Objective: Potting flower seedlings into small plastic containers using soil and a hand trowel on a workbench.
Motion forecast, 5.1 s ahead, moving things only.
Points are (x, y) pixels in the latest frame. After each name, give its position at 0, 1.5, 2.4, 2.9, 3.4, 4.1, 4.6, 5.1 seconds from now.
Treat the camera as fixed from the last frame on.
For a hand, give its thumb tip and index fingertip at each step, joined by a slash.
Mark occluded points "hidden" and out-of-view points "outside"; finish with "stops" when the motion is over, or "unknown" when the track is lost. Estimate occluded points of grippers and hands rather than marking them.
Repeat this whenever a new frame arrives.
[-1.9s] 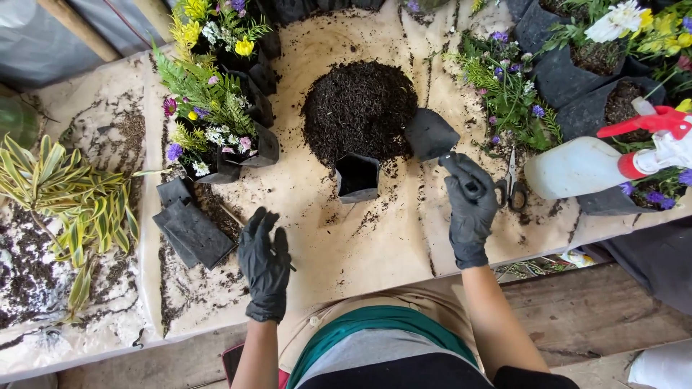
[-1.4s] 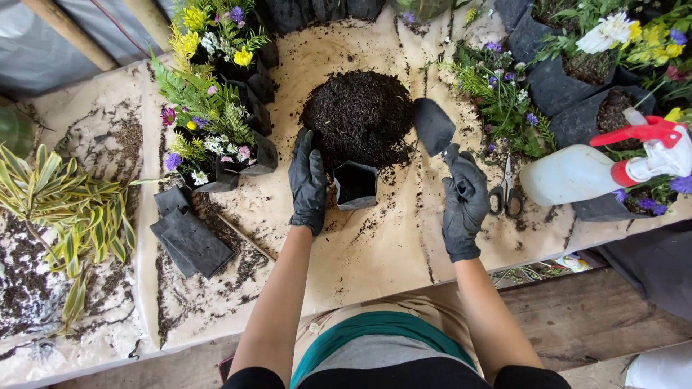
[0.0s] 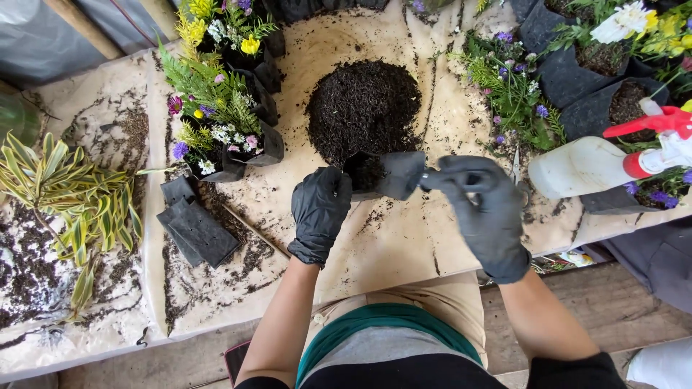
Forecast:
black hand trowel: (416, 176) (431, 160) (459, 158) (432, 153) (443, 134) (440, 150) (427, 165) (442, 172)
small black plastic grow bag: (363, 177) (367, 169) (371, 160) stops
left hand: (346, 177)/(339, 189) (371, 191)/(344, 153) (379, 183)/(347, 144) (383, 182)/(349, 143) (317, 156)/(306, 132) (331, 153)/(331, 131) (324, 155)/(330, 135) (324, 154)/(331, 135)
right hand: (432, 178)/(443, 167) (469, 173)/(472, 169) (513, 176)/(511, 166) (447, 185)/(461, 173) (452, 154)/(469, 146) (476, 165)/(482, 160) (432, 195)/(445, 184) (450, 191)/(464, 189)

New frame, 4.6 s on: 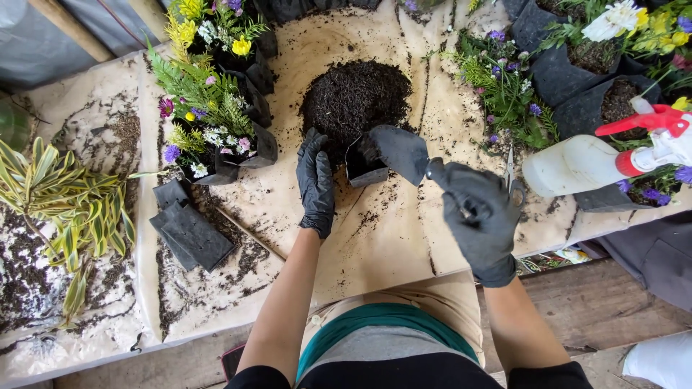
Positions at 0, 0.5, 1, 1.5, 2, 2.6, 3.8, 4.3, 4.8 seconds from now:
black hand trowel: (422, 164) (437, 171) (429, 157) (435, 162) (407, 176) (448, 112) (428, 151) (446, 149) (423, 165)
left hand: (318, 155)/(324, 135) (318, 155)/(325, 135) (323, 155)/(327, 141) (348, 154)/(341, 154) (346, 150)/(343, 153) (317, 109)/(323, 102) (314, 118)/(317, 103) (311, 122)/(315, 104) (309, 124)/(313, 102)
right hand: (427, 193)/(440, 183) (446, 190)/(459, 187) (461, 168)/(464, 166) (470, 174)/(483, 170) (421, 200)/(423, 191) (446, 137)/(456, 126) (455, 166)/(459, 161) (485, 169)/(487, 167) (440, 196)/(450, 192)

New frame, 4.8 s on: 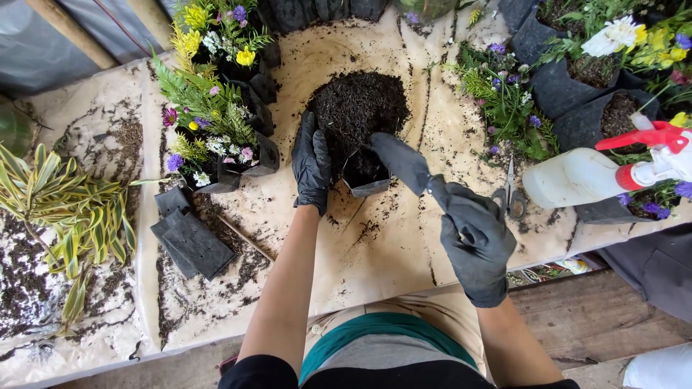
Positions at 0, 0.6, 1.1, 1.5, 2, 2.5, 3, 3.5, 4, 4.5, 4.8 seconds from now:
black hand trowel: (422, 178) (440, 184) (426, 165) (450, 152) (436, 166) (427, 179) (407, 188) (427, 173) (410, 158) (418, 143) (456, 150)
left hand: (309, 136)/(313, 114) (308, 142)/(313, 118) (303, 146)/(307, 117) (300, 147)/(303, 120) (302, 144)/(306, 116) (302, 144)/(306, 118) (304, 142)/(307, 119) (305, 140)/(310, 118) (307, 138)/(312, 116) stops
right hand: (438, 210)/(448, 206) (478, 187)/(487, 187) (456, 174)/(459, 174) (469, 162)/(480, 165) (472, 181)/(473, 178) (460, 194)/(476, 190) (415, 209)/(437, 195) (441, 203)/(462, 200) (420, 199)/(406, 184) (431, 190)/(423, 180) (472, 162)/(483, 163)

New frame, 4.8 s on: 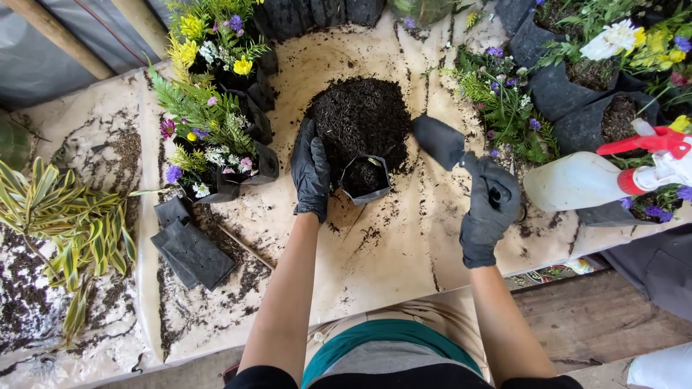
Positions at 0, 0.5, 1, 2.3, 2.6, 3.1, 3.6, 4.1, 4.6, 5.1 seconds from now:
black hand trowel: (454, 155) (426, 166) (449, 167) (434, 191) (424, 177) (426, 167) (439, 169) (424, 188) (424, 174) (416, 178)
left hand: (308, 145)/(313, 126) (310, 144)/(314, 127) (309, 143)/(313, 128) (327, 189)/(333, 174) (361, 201)/(335, 169) (365, 202)/(337, 161) (370, 201)/(340, 160) (353, 184)/(328, 170) (344, 176)/(345, 177) (365, 196)/(335, 160)
right hand: (471, 166)/(482, 167) (464, 175)/(468, 171) (503, 178)/(507, 179) (472, 196)/(484, 199) (459, 182)/(465, 185) (447, 178)/(459, 176) (488, 179)/(489, 178) (439, 212)/(452, 210) (436, 190)/(445, 185) (381, 179)/(399, 158)

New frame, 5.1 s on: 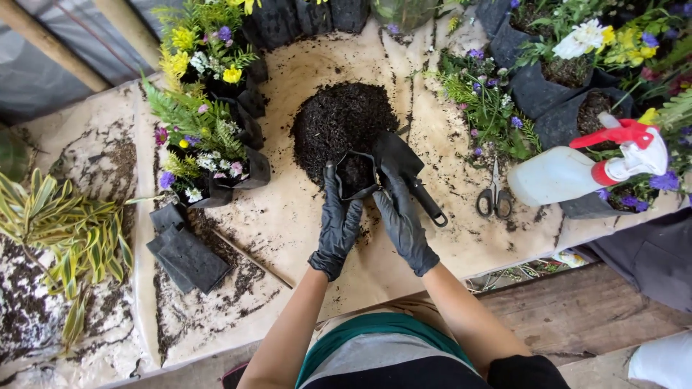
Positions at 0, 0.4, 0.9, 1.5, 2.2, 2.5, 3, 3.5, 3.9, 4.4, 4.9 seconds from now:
green leafy sprig: (456, 86) (472, 68) (490, 47) (497, 109) (420, 166) (419, 148) (352, 148) (355, 164) stops
thin bare stem piece: hidden hidden hidden hidden (381, 211) (377, 216) (357, 222) (335, 219) (367, 242) hidden hidden
left hand: (356, 196)/(326, 162) (365, 200)/(331, 159) (353, 206)/(330, 172) (349, 210)/(353, 200) (391, 216)/(385, 205) (379, 218)/(381, 219) (363, 216)/(368, 213) (309, 192)/(318, 187) (341, 213)/(346, 209) (329, 218)/(327, 208) (332, 222)/(334, 212)
right hand: (370, 178)/(388, 158) (448, 115)/(448, 87) (478, 58)/(485, 49) (494, 96)/(497, 87) (403, 163)/(411, 144) (398, 149)/(400, 134) (340, 142)/(336, 133) (372, 169)/(386, 113) (354, 252)/(351, 240) (460, 108)/(475, 100) (448, 94)/(446, 91)

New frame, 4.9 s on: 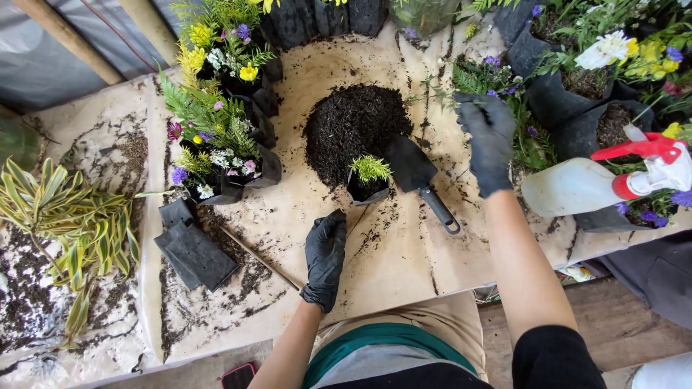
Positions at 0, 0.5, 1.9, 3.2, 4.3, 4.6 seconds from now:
green leafy sprig: (370, 169) (370, 169) (362, 133) (366, 158) stops
small white flower sprig: hidden (378, 226) (397, 152) stops
left hand: (342, 224)/(345, 214) (391, 223)/(381, 196) (361, 146)/(350, 135) (368, 207)/(365, 183) (322, 208)/(327, 196) (323, 205)/(328, 197)
right hand: (467, 100)/(464, 97) (412, 217)/(403, 215) (379, 160)/(391, 156) (438, 184)/(441, 174) (494, 73)/(504, 77) (486, 79)/(500, 82)

